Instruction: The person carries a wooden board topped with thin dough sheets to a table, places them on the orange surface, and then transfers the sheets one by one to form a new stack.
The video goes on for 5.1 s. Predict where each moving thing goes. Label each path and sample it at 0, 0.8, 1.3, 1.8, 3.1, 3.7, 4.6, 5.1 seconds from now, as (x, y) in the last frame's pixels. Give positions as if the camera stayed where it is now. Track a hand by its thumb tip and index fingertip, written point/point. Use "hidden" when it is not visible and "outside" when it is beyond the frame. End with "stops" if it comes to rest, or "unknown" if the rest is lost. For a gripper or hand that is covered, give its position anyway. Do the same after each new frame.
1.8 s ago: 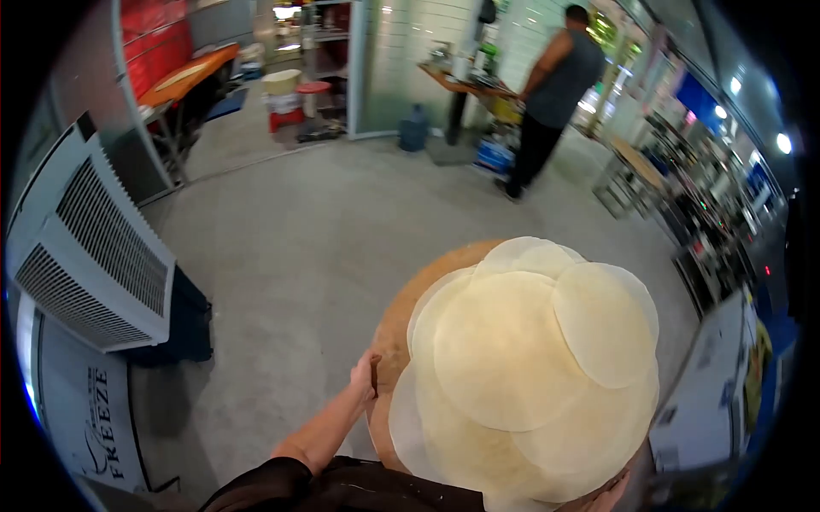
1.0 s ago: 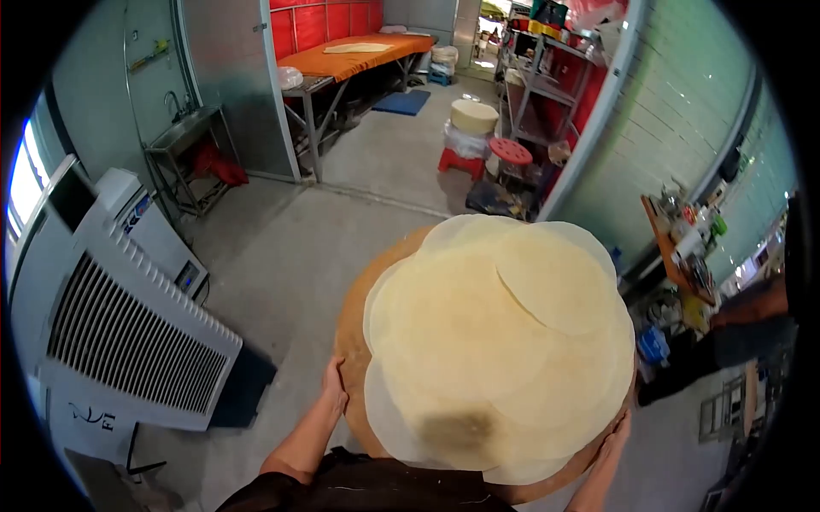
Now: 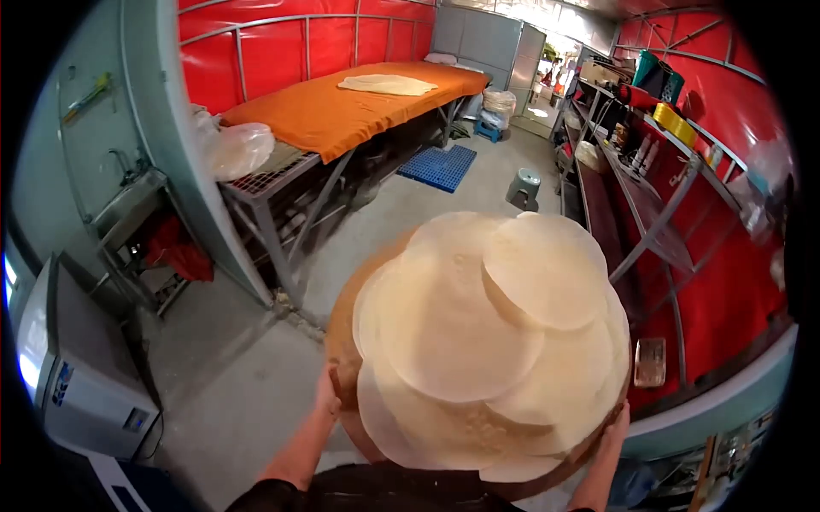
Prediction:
round wooden board: (477, 356) (465, 175) (437, 125) (397, 98) (448, 215) (427, 354) outside hidden
loose pile of dough sheets: (487, 339) (458, 134) (434, 93) (395, 69) hidden hidden hidden hidden
left hand: (334, 363)/(338, 365) (386, 133)/(387, 137) (378, 100)/(379, 102) (350, 81)/(350, 82) (464, 147)/(467, 151) (532, 263)/(529, 271) unknown
right hand: (629, 397)/(622, 392) (555, 169)/(550, 171) (504, 108)/(501, 109) (451, 86)/(449, 88) (441, 234)/(440, 237) (309, 398)/(307, 399) unknown

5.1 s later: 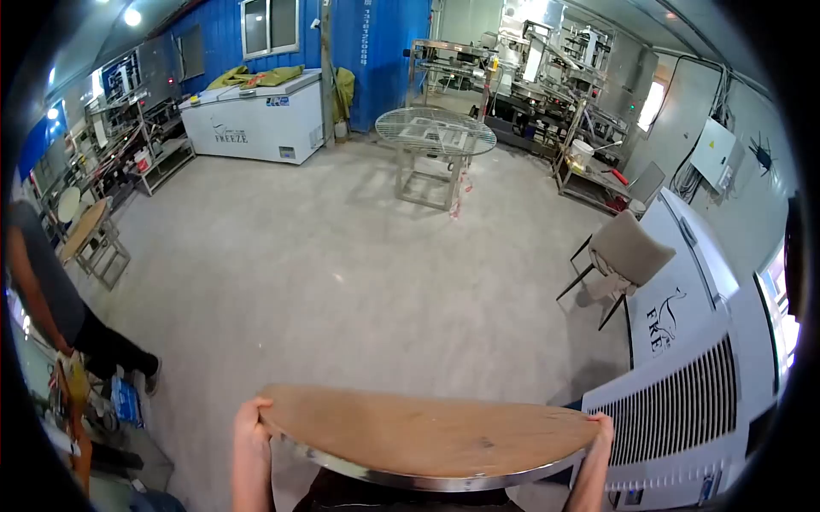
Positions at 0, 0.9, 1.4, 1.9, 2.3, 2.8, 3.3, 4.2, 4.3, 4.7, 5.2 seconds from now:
round wooden board: (429, 433) (446, 127) (445, 117) (434, 127) (433, 136) (426, 129) (426, 129) hidden hidden hidden hidden
left hand: (269, 400)/(272, 392) (391, 99)/(391, 100) (404, 98)/(402, 99) (406, 115)/(405, 117) (403, 139)/(400, 141) (418, 194)/(416, 201) (502, 281)/(502, 280) (529, 347)/(529, 346) (535, 393)/(535, 392) outside outside
right hand: (592, 416)/(585, 415) (525, 129)/(521, 127) (500, 108)/(498, 107) (486, 122)/(484, 124) (485, 138)/(485, 142) (474, 123)/(476, 126) (430, 160)/(430, 161) (376, 510)/(374, 505) (363, 470)/(360, 467) outside unknown

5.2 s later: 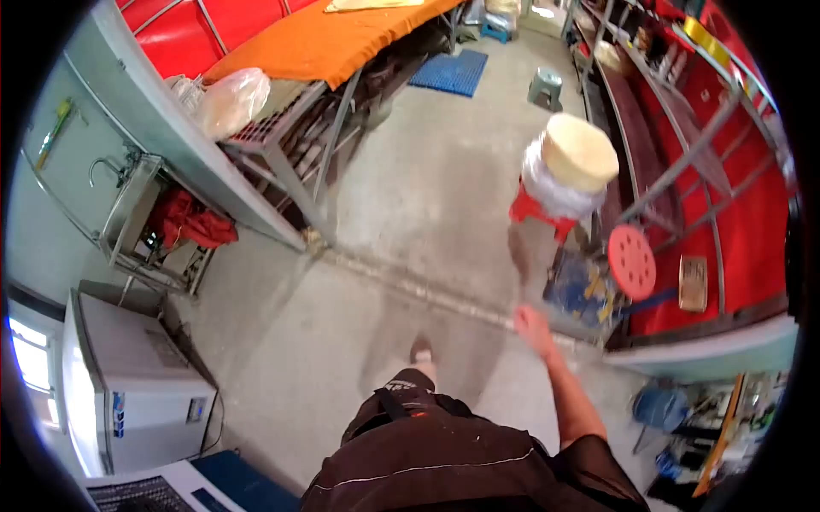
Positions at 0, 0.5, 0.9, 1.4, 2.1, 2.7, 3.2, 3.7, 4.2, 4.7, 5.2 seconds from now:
left hand: (327, 481)/(328, 482) (363, 163)/(360, 161) (398, 144)/(393, 149) (435, 20)/(434, 21) outside outside outside outside stops
right hand: (516, 323)/(518, 321) (542, 291)/(549, 294) (498, 80)/(499, 83) (520, 102)/(522, 104) outside outside outside outside outside stops

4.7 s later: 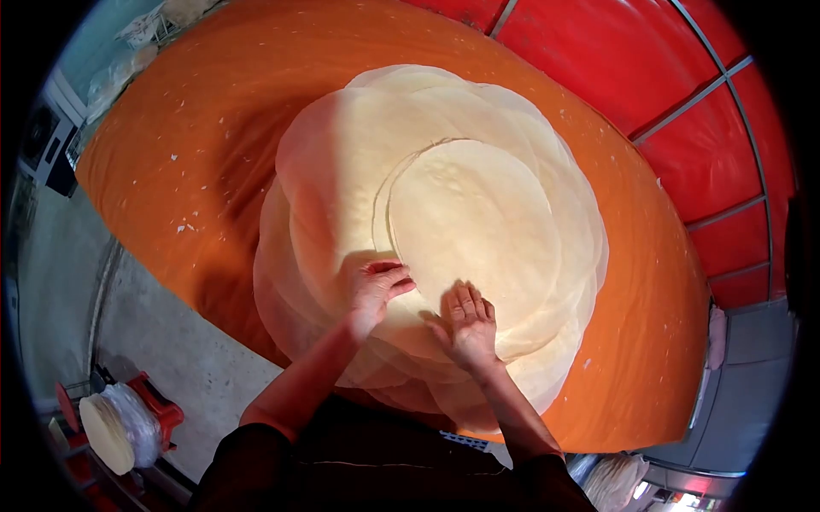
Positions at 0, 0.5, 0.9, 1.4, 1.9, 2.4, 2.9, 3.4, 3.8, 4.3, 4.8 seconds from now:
neat round stack of dough sheets: (474, 233) (458, 234) (444, 225) (410, 64) (352, 154) (365, 151) (492, 36) (479, 143) (572, 105) (555, 227) (567, 163)
left hand: (404, 267)/(401, 263) (391, 269)/(390, 265) (370, 251)/(368, 240) (302, 216)/(300, 209) (286, 197)/(285, 190) (293, 187)/(291, 166) (394, 188)/(388, 184) (415, 174)/(426, 157) (459, 235)/(458, 228) (481, 254)/(495, 233) (360, 244)/(349, 227)
right hand: (450, 315)/(455, 288) (431, 296)/(435, 267) (452, 279)/(457, 262) (445, 108)/(453, 106) (348, 214)/(344, 199) (343, 202)/(351, 180) (529, 95)/(517, 80) (434, 192)/(444, 169) (612, 173)/(602, 146) (510, 282)/(520, 260) (587, 224)/(579, 198)

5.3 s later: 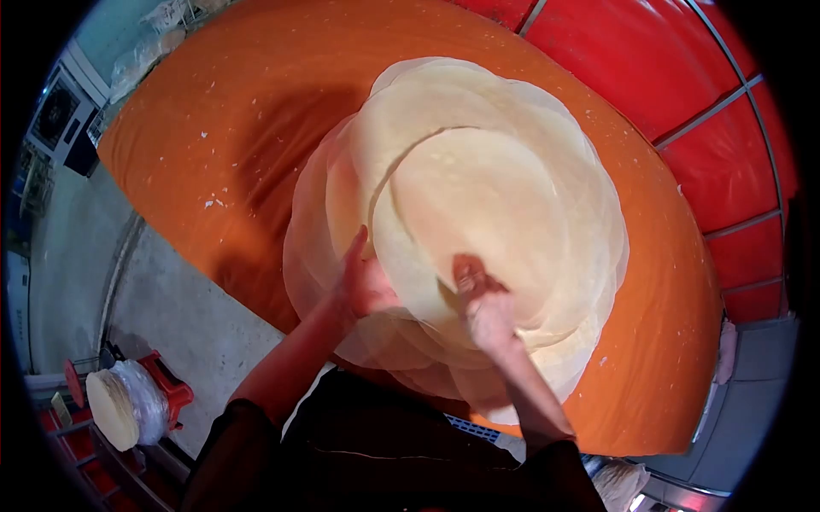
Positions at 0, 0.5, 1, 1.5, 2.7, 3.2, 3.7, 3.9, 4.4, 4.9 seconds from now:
neat round stack of dough sheets: (471, 230) (506, 195) (452, 126) (464, 118) (546, 146) (688, 249) (631, 395) (629, 392) (628, 388) (634, 380)
left hand: (370, 220)/(428, 233) (392, 213)/(400, 223) (389, 208)/(383, 202) (414, 165)/(417, 149) (492, 147)/(504, 157) (569, 225)/(565, 229) (618, 369)/(613, 365) (612, 373)/(609, 364) (611, 372)/(609, 363) (615, 367)/(614, 356)
right hand: (470, 291)/(469, 268) (560, 211)/(568, 211) (462, 170)/(453, 154) (492, 137)/(497, 136) (538, 184)/(538, 181) (729, 317)/(729, 299) (655, 418)/(646, 412) (648, 412)/(646, 409) (635, 423)/(635, 419) (646, 414)/(643, 410)

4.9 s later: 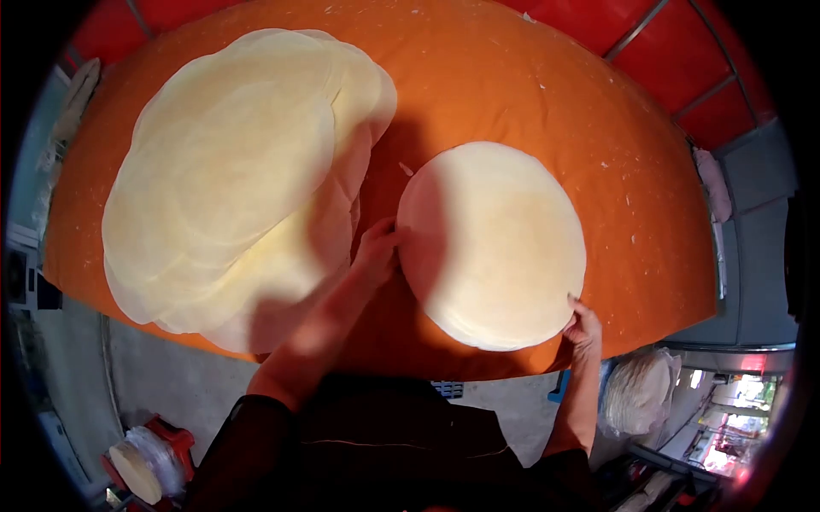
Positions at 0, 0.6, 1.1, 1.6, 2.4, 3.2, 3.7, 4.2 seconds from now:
neat round stack of dough sheets: (492, 246) (496, 246) (490, 256) (506, 254) (479, 258) (487, 256) stops
left hand: (407, 238)/(408, 224) (414, 226)/(413, 225) (409, 220)/(397, 204) (432, 240)/(422, 211) (399, 233)/(394, 222) (400, 249)/(397, 229) (410, 239)/(401, 240) (407, 244)/(388, 222)
right hand: (572, 293)/(567, 289) (578, 289)/(572, 279) (595, 264)/(582, 260) (589, 267)/(580, 263) (580, 300)/(572, 292) (575, 253)/(580, 247) (575, 252)/(574, 247) (593, 241)/(574, 241)

